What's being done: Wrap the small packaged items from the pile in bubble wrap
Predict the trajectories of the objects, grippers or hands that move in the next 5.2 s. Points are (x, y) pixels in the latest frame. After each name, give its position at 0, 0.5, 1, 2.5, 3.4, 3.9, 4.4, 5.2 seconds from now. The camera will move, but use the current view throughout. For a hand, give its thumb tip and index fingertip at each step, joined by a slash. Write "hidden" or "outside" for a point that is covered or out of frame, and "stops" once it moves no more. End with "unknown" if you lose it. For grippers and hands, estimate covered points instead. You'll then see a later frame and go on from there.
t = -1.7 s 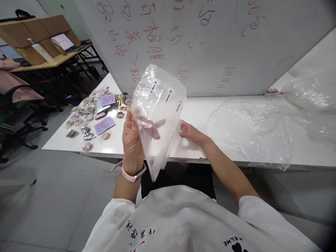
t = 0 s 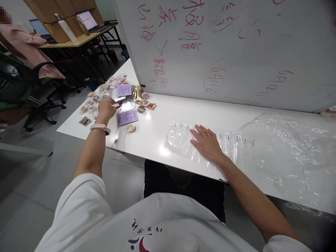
small red and white packet: (116, 105) (119, 105) (130, 96) (186, 135) (198, 112) (203, 108) stops
purple sachet: (127, 117) (127, 117) (127, 117) (129, 118) (150, 102) (152, 99) stops
gold foil snack packets: (137, 93) (137, 93) (137, 93) (137, 93) (137, 93) (138, 90) (131, 81) (192, 139)
left hand: (122, 103)/(117, 103) (122, 110)/(114, 102) (134, 99)/(128, 94) (125, 127)/(129, 115) (146, 103)/(150, 96) (144, 97)/(137, 91) (133, 86)/(132, 89) (199, 145)/(194, 142)
right hand: (192, 141)/(189, 131) (192, 140)/(189, 131) (192, 141)/(190, 132) (184, 137)/(180, 133) (195, 113)/(193, 111) (159, 114)/(157, 112) (153, 109)/(150, 105) (180, 149)/(178, 137)

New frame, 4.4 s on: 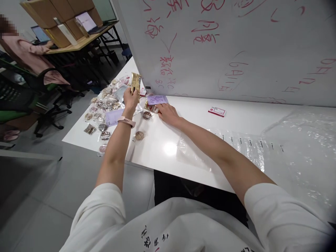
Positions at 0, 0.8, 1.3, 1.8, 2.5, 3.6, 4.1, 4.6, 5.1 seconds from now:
gold foil snack packets: (135, 83) (221, 157) (172, 157) (218, 156) (228, 164) (223, 166) (223, 166) (226, 162) (224, 161)
clear plastic wrap sheet: (307, 154) (307, 154) outside (227, 150) (212, 153) (220, 151) (214, 142) (219, 143) (217, 143)
left hand: (138, 89)/(136, 92) (228, 165)/(217, 157) (179, 164)/(172, 157) (228, 173)/(214, 158) (214, 162)/(216, 163) (192, 198)/(205, 192) (182, 151)/(176, 156) (224, 185)/(229, 170) (224, 174)/(221, 152)
right hand: (160, 113)/(157, 108) (196, 159)/(192, 145) (332, 169)/(313, 170) (187, 172)/(182, 164) (260, 180)/(260, 173) (258, 212)/(249, 198) (257, 162)/(255, 164) (259, 172)/(247, 169) (230, 175)/(236, 156)

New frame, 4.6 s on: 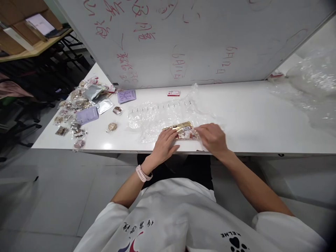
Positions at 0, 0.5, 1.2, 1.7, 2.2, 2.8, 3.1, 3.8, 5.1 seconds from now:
gold foil snack packets: (182, 131) (181, 131) (181, 136) (186, 135) (185, 133) (180, 126) (185, 123) (182, 125) (183, 126)
clear plastic wrap sheet: (177, 119) (177, 120) (178, 122) (177, 124) (182, 125) (184, 121) (185, 118) (175, 123) (182, 124)
left hand: (180, 146)/(182, 134) (182, 140)/(177, 124) (168, 128)/(165, 128) (177, 138)/(182, 134) (178, 133)/(176, 135) (177, 120)/(177, 117) (185, 137)/(184, 120) (183, 135)/(183, 125) (174, 129)/(183, 122)
right hand: (199, 129)/(194, 131) (183, 138)/(184, 123) (192, 125)/(191, 125) (198, 115)/(201, 110) (240, 101)/(240, 101) (184, 125)/(180, 123) (203, 115)/(212, 106) (177, 127)/(176, 126) (188, 131)/(183, 123)

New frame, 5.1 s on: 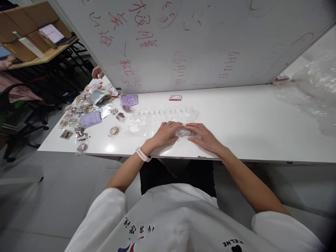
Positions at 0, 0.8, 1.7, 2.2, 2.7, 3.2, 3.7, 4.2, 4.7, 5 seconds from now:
gold foil snack packets: (184, 132) (181, 119) (190, 122) (330, 52) (283, 77) stops
clear plastic wrap sheet: (183, 130) (181, 118) (190, 121) (330, 52) (283, 77) stops
crumpled clear plastic sheet: (315, 80) (315, 80) (315, 80) (315, 80) (315, 80) outside (216, 109) (221, 102) stops
left hand: (175, 135)/(184, 128) (174, 117)/(173, 116) (186, 120)/(188, 115) (183, 119)/(185, 115) (183, 119)/(186, 116) (183, 120)/(185, 117) (183, 121)/(186, 118) (134, 117)/(135, 113) (143, 111)/(145, 109) (175, 103)/(178, 96)
right hand: (189, 137)/(184, 129) (187, 113)/(189, 119) (195, 122)/(191, 121) outside (314, 63)/(327, 58) (327, 102)/(332, 104) (218, 117)/(219, 113) (170, 136)/(167, 128) (171, 140)/(167, 132) (171, 139)/(167, 133)

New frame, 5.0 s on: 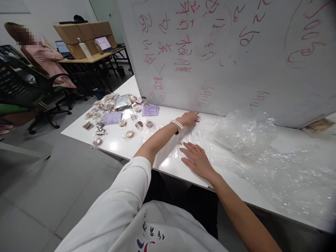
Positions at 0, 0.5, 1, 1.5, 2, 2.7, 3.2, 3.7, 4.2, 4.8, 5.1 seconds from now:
small red and white packet: (196, 118) (170, 121) (141, 106) (131, 114) (130, 94) (134, 98) (156, 117) (189, 144) (189, 144) (177, 147) (179, 147)
left hand: (194, 123)/(197, 116) (171, 125)/(170, 121) (146, 109)/(144, 106) (137, 110)/(133, 110) (136, 101)/(132, 94) (135, 103)/(132, 94) (140, 102)/(134, 93) (188, 150)/(188, 142) (188, 149)/(186, 145) (176, 155)/(180, 144) (175, 152)/(181, 146)
right hand: (183, 158)/(179, 150) (183, 158)/(179, 151) (183, 158)/(179, 151) (183, 158)/(179, 151) (183, 158)/(179, 151) (183, 157)/(179, 150) (183, 156)/(180, 149) (196, 146)/(193, 139) (197, 147)/(193, 139) (209, 158)/(210, 151) (209, 157)/(211, 150)

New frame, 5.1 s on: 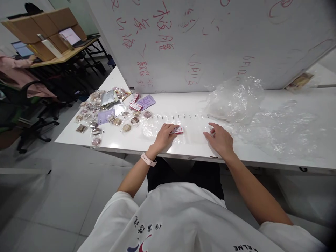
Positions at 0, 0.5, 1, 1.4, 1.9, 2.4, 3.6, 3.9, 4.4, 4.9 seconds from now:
clear air-column wrap with black marks: (181, 129) (181, 129) (181, 129) (181, 129) (186, 131) (187, 130) (190, 132) (190, 131) (189, 132) (186, 134)
small red and white packet: (177, 130) (188, 136) (187, 135) (181, 134) (182, 132) (186, 134) (182, 137) stops
left hand: (175, 134)/(179, 127) (187, 143)/(189, 132) (184, 139)/(189, 132) (182, 148)/(183, 144) (169, 145)/(177, 147) (179, 139)/(180, 142) (180, 136)/(178, 137) (181, 133)/(177, 134) (173, 137)/(171, 135) (152, 123)/(154, 122)
right hand: (207, 132)/(208, 125) (218, 122)/(216, 114) (195, 144)/(194, 131) (188, 140)/(183, 129) (185, 135)/(180, 129) (186, 138)/(181, 131) (187, 143)/(181, 139) (187, 141)/(182, 136) (188, 138)/(182, 136) (188, 141)/(183, 138)

